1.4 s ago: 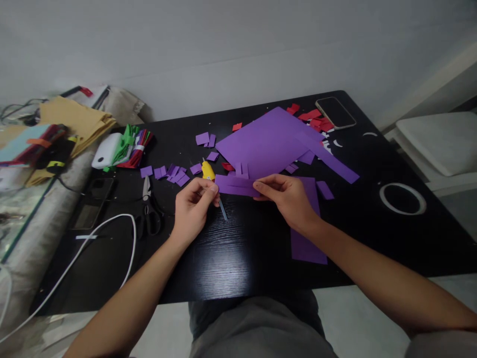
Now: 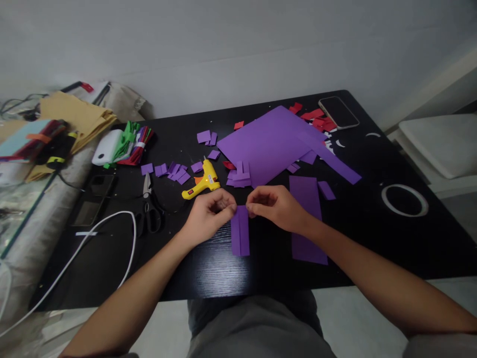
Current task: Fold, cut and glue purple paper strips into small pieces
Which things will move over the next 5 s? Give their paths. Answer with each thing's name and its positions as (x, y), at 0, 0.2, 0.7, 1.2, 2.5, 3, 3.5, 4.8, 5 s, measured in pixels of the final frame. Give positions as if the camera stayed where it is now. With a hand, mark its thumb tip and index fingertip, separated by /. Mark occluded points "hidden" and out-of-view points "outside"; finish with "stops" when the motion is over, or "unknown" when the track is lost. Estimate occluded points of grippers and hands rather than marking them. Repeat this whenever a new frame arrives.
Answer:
folded purple paper strip: (240, 231) (236, 225) (242, 234) (244, 230) (236, 218) (237, 219) (238, 225) (229, 205) (228, 199)
left hand: (235, 206)/(233, 210) (231, 202)/(229, 205) (239, 206)/(236, 211) (238, 206)/(235, 210) (234, 201)/(240, 191) (234, 207)/(242, 193) (237, 205)/(243, 200) (236, 216)/(235, 192) (229, 200)/(227, 189)
right hand: (246, 208)/(248, 208) (246, 202)/(250, 202) (242, 210)/(245, 210) (241, 209)/(245, 209) (246, 199)/(248, 189) (246, 200)/(241, 192) (244, 207)/(237, 193) (246, 198)/(244, 190) (246, 198)/(245, 190)

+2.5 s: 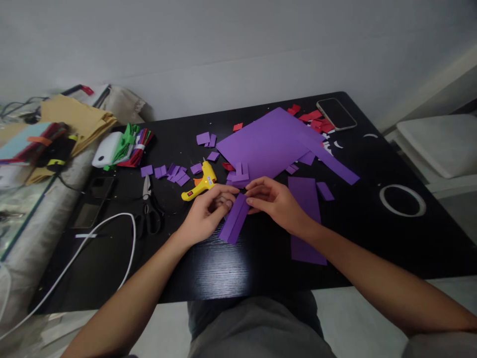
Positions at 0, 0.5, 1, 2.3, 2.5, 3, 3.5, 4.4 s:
folded purple paper strip: (235, 219) (236, 220) (237, 226) (228, 206) (227, 200) (225, 200) (233, 206) (241, 206)
left hand: (233, 202)/(239, 192) (233, 208)/(241, 194) (236, 206)/(242, 201) (235, 217)/(234, 193) (228, 201)/(226, 190) (229, 200)/(216, 178) (234, 204)/(237, 203) (234, 206)/(238, 201)
right hand: (245, 200)/(247, 190) (245, 201)/(240, 193) (243, 207)/(236, 194) (245, 199)/(243, 191) (245, 199)/(244, 191) (238, 207)/(243, 204) (241, 206)/(242, 203) (245, 199)/(244, 197)

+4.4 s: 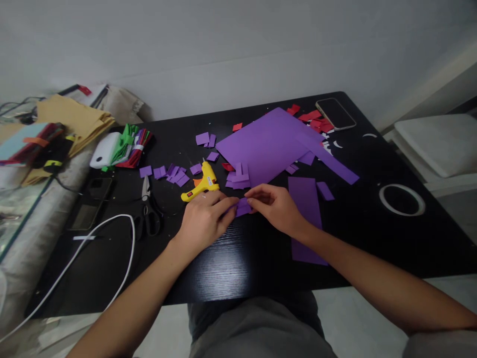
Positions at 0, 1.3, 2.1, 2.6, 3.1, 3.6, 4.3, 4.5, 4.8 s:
folded purple paper strip: (241, 207) (235, 220) (236, 226) (236, 227) (238, 225) (236, 224) (238, 225) (238, 226) (244, 240)
left hand: (234, 207)/(238, 201) (236, 205)/(237, 202) (236, 218)/(238, 213) (233, 214)/(237, 213) (232, 212)/(236, 210) (237, 214)/(238, 210) (239, 218)/(239, 210) (235, 217)/(239, 210) (234, 212)/(237, 213)
right hand: (245, 200)/(244, 198) (245, 203)/(242, 201) (240, 214)/(239, 206) (241, 212)/(239, 209) (241, 211)/(237, 209) (241, 212)/(240, 209) (242, 211)/(239, 211) (243, 212)/(242, 208) (244, 223)/(246, 210)

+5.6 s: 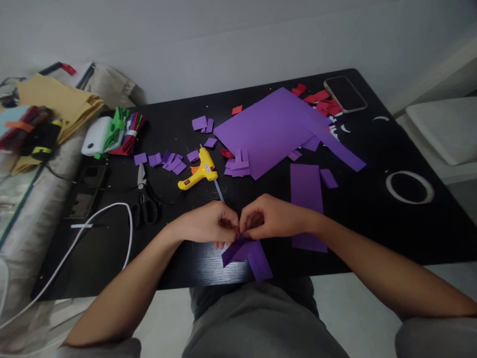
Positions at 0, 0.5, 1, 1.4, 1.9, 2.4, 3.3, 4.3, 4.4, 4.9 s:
folded purple paper strip: (247, 254) (247, 254) (248, 258) (251, 266) (249, 260) (249, 259) (249, 254) (242, 259) (243, 262) (243, 255)
left hand: (231, 239)/(233, 242) (230, 243)/(233, 243) (232, 243)/(237, 245) (238, 249)/(236, 251) (232, 247)/(231, 254) (233, 246)/(231, 252) (236, 240)/(235, 246) (230, 242)/(232, 246) (230, 243)/(232, 247) (231, 240)/(232, 242)
right hand: (249, 237)/(242, 236) (249, 240)/(242, 240) (251, 242)/(247, 227) (251, 245)/(249, 224) (251, 248)/(248, 229) (251, 246)/(247, 232) (251, 241)/(244, 238) (244, 244)/(243, 247) (245, 245)/(243, 248) (246, 237)/(242, 239)

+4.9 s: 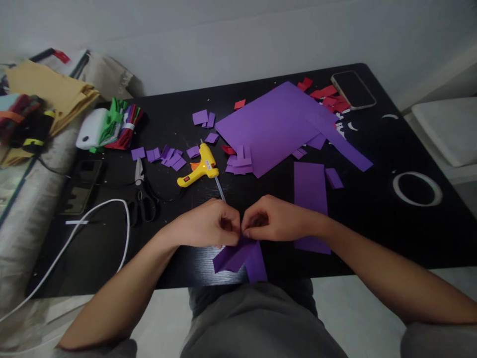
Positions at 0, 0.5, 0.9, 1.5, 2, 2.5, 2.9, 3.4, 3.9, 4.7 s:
folded purple paper strip: (244, 256) (243, 245) (245, 227) (248, 215) (246, 214) (241, 204) (240, 187) (242, 182) (242, 186) (244, 198)
left hand: (232, 240)/(233, 242) (233, 235)/(232, 238) (233, 217)/(229, 219) (238, 203)/(231, 207) (240, 201)/(239, 199) (234, 190)/(230, 189) (226, 180)/(222, 175) (226, 181)/(227, 176) (228, 184)/(229, 182) (231, 187)/(233, 183)
right hand: (247, 237)/(243, 239) (250, 223)/(243, 225) (255, 204)/(244, 205) (244, 192)/(242, 193) (245, 192)/(241, 194) (243, 217)/(236, 197) (245, 202)/(241, 186) (253, 187)/(245, 179) (254, 184)/(242, 181) (253, 188)/(242, 186)

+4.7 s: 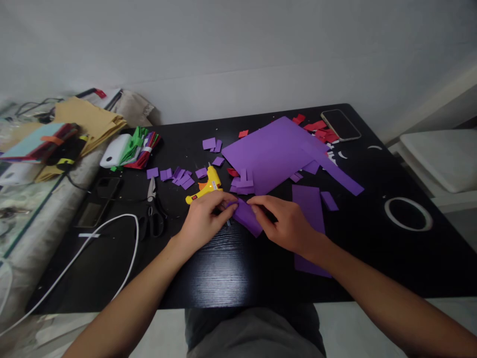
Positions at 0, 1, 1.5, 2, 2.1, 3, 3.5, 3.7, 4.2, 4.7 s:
folded purple paper strip: (247, 217) (257, 236) (258, 244) (253, 241) (254, 243) (253, 251) (246, 252) (251, 265) (253, 262) (256, 254)
left hand: (235, 206)/(237, 202) (241, 218)/(244, 218) (242, 225)/(244, 222) (244, 225)/(242, 222) (245, 226)/(242, 223) (244, 238)/(241, 226) (246, 236)/(240, 225) (247, 239)/(241, 225) (245, 235)/(242, 231) (241, 228)/(244, 231)
right hand: (255, 208)/(245, 206) (247, 214)/(245, 210) (247, 221)/(243, 215) (251, 230)/(243, 222) (253, 230)/(241, 223) (245, 246)/(245, 233) (246, 240)/(242, 233) (252, 241)/(243, 232) (254, 237)/(248, 233) (246, 228)/(246, 222)

